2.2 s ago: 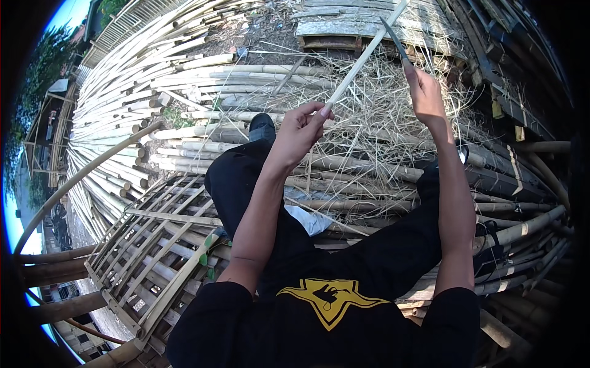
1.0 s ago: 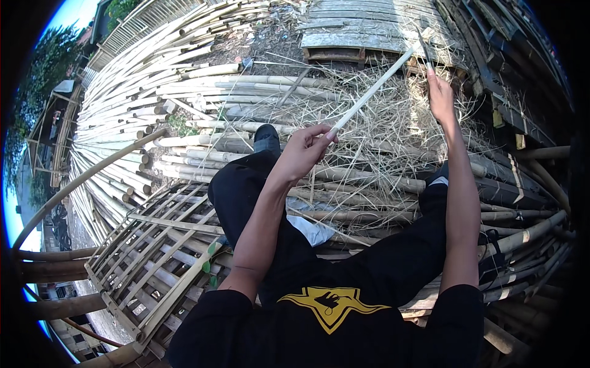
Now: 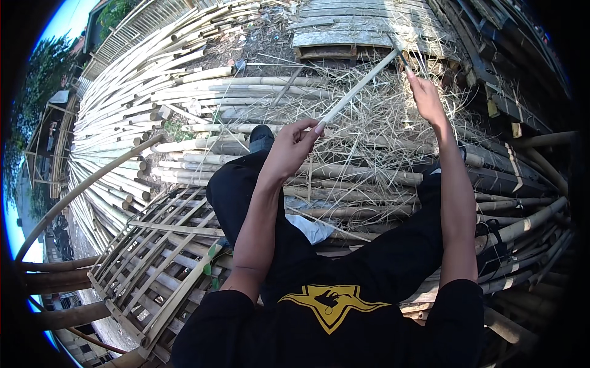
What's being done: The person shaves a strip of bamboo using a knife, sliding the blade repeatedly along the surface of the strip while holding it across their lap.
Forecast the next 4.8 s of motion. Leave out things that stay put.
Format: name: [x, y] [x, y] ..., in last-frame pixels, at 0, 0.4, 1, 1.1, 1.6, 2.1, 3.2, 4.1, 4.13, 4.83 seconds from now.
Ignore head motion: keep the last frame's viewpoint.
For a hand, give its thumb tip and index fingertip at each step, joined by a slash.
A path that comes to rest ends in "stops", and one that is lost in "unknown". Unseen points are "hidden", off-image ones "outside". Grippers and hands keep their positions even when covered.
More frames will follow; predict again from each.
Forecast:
thin bamboo strip: [355, 91] [355, 92] [358, 93] [355, 91] [354, 90] [353, 91] [263, 97] [325, 118] [323, 119] [339, 121]
knife with black handle: [405, 64] [412, 61] [402, 68] [400, 70] [418, 64] [413, 63] [346, 104] [432, 56] [434, 56] [359, 102]
left hand: [323, 128]/[324, 137] [320, 130]/[320, 138] [323, 132]/[320, 136] [318, 131]/[317, 137] [316, 130]/[315, 137] [315, 130]/[313, 133] [315, 109]/[310, 111] [303, 134]/[292, 133] [305, 133]/[296, 132] [343, 132]/[339, 138]
right hand: [409, 72]/[416, 95] [413, 68]/[422, 92] [406, 74]/[421, 95] [404, 76]/[416, 100] [415, 70]/[426, 93] [417, 68]/[426, 90] [353, 133]/[358, 133] [419, 71]/[423, 77] [414, 72]/[417, 78] [362, 115]/[377, 123]

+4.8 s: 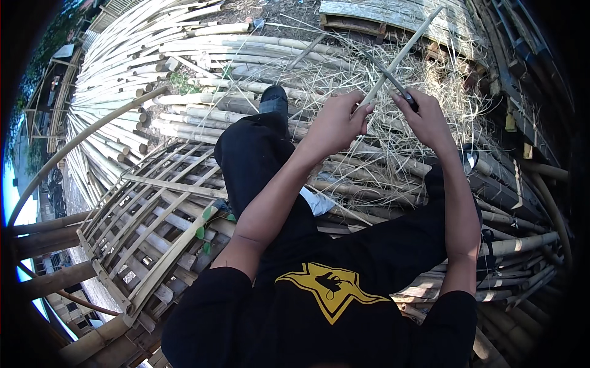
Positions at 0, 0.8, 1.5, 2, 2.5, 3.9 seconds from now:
thin bamboo strip: [371, 96] [369, 95] [360, 94] [387, 104] [389, 104] [365, 100]
knife with black handle: [394, 82] [381, 90] [433, 61] [430, 71] [442, 71] [369, 102]
left hand: [373, 109]/[367, 114] [366, 105]/[360, 113] [360, 105]/[353, 113] [383, 126]/[369, 121] [375, 120]/[364, 127] [359, 101]/[355, 110]
right hand: [395, 96]/[407, 108] [389, 96]/[398, 107] [434, 71]/[431, 87] [409, 74]/[418, 86] [423, 69]/[427, 84] [377, 108]/[388, 113]

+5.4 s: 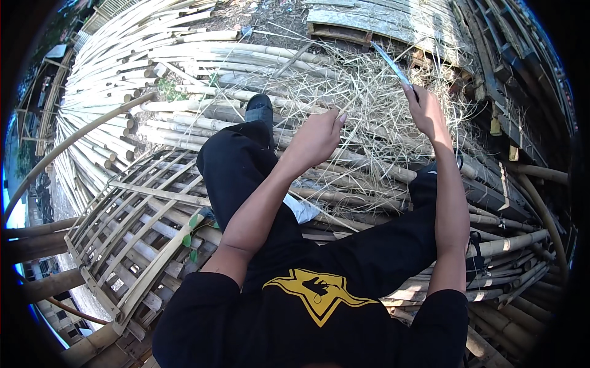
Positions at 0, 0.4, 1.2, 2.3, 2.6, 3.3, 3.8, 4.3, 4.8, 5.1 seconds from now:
thin bamboo strip: [356, 99] [358, 105] [352, 107] [354, 107] [360, 101] [353, 72] [370, 76] [359, 66] [372, 66] [378, 67]
knife with black handle: [402, 77] [412, 79] [422, 83] [414, 96] [372, 120] [412, 85] [356, 116] [401, 83] [354, 107] [356, 110]
left hand: [345, 115]/[332, 127] [343, 123]/[328, 133] [326, 124]/[309, 135] [321, 149]/[300, 149] [317, 147]/[299, 147] [339, 129]/[324, 138] [351, 138]/[332, 141] [350, 130]/[326, 136] [352, 129]/[332, 141] [352, 129]/[332, 143]
right hand: [409, 85]/[415, 101] [413, 86]/[419, 100] [424, 86]/[422, 99] [410, 98]/[411, 117] [390, 118]/[399, 121] [413, 94]/[420, 109] [368, 123]/[376, 127] [402, 93]/[405, 112] [362, 115]/[375, 132] [362, 118]/[376, 132]

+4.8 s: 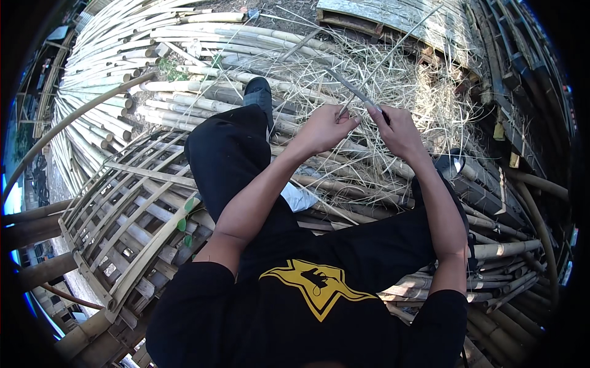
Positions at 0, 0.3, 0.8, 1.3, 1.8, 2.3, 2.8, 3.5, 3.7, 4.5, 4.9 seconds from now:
thin bamboo strip: [385, 58] [391, 59] [380, 66] [392, 73] [387, 66] [412, 82] [399, 118] [366, 100] [363, 98] [360, 109] [354, 108]
knife with black handle: [363, 98] [365, 100] [381, 88] [413, 73] [387, 89] [459, 75] [446, 81] [372, 98] [370, 101] [418, 75] [376, 97]
left hand: [360, 119]/[338, 130] [360, 119]/[337, 132] [356, 116]/[341, 131] [361, 122]/[342, 137] [358, 116]/[341, 138] [370, 128]/[352, 143] [387, 122]/[382, 134] [367, 104]/[364, 115] [363, 102]/[362, 111] [363, 110]/[357, 120] [358, 110]/[352, 118]
right hand: [370, 106]/[382, 125] [371, 109]/[383, 125] [391, 91]/[403, 110] [416, 80]/[425, 106] [398, 89]/[410, 105] [456, 75]/[441, 82] [426, 81]/[432, 91] [381, 109]/[390, 119] [381, 111]/[390, 122] [422, 82]/[426, 97] [387, 104]/[398, 114]

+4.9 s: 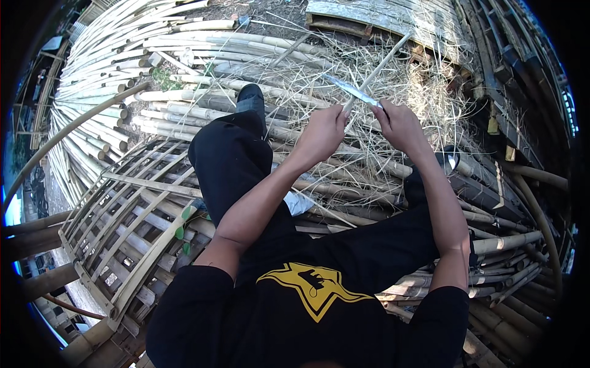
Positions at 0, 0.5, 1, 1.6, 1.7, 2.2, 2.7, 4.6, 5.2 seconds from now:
thin bamboo strip: [344, 110] [340, 115] [336, 114] [341, 121] [341, 119] [337, 119] [347, 131] [324, 175] [313, 168]
knife with black handle: [366, 98] [382, 86] [396, 77] [374, 90] [361, 105] [384, 89] [415, 86] [399, 80] [370, 100]
left hand: [348, 112]/[342, 121] [345, 115]/[339, 125] [341, 115]/[335, 126] [345, 121]/[337, 131] [344, 122]/[337, 132] [342, 121]/[335, 131] [351, 132]/[344, 141] [378, 110]/[377, 118] [366, 112]/[362, 121]
right hand: [377, 105]/[388, 114] [389, 92]/[397, 106] [395, 90]/[400, 101] [382, 100]/[390, 107] [379, 106]/[386, 110] [395, 92]/[402, 100] [418, 90]/[424, 98] [391, 82]/[387, 98] [371, 112]/[385, 127]

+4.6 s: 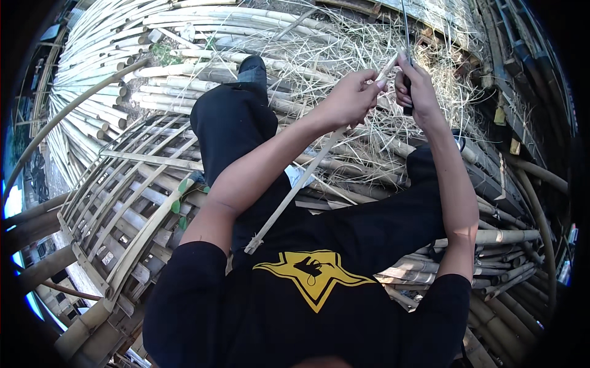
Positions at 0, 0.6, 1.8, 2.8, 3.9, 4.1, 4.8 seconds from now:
thin bamboo strip: [326, 148] [315, 140] [317, 145] [317, 147] [295, 156] [296, 149] [313, 147]
knife with black handle: [407, 55] [377, 74] [385, 70] [377, 75] [364, 85] [420, 68] [369, 86]
left hand: [385, 83]/[384, 92] [373, 85]/[368, 94] [363, 84]/[366, 95] [361, 83]/[360, 92] [352, 90]/[346, 99] [345, 93]/[339, 102] [363, 88]/[362, 101]
right hand: [399, 56]/[395, 72] [378, 86]/[391, 103] [384, 80]/[401, 95] [388, 83]/[389, 85] [373, 94]/[381, 95] [419, 81]/[423, 87] [379, 100]/[386, 103]

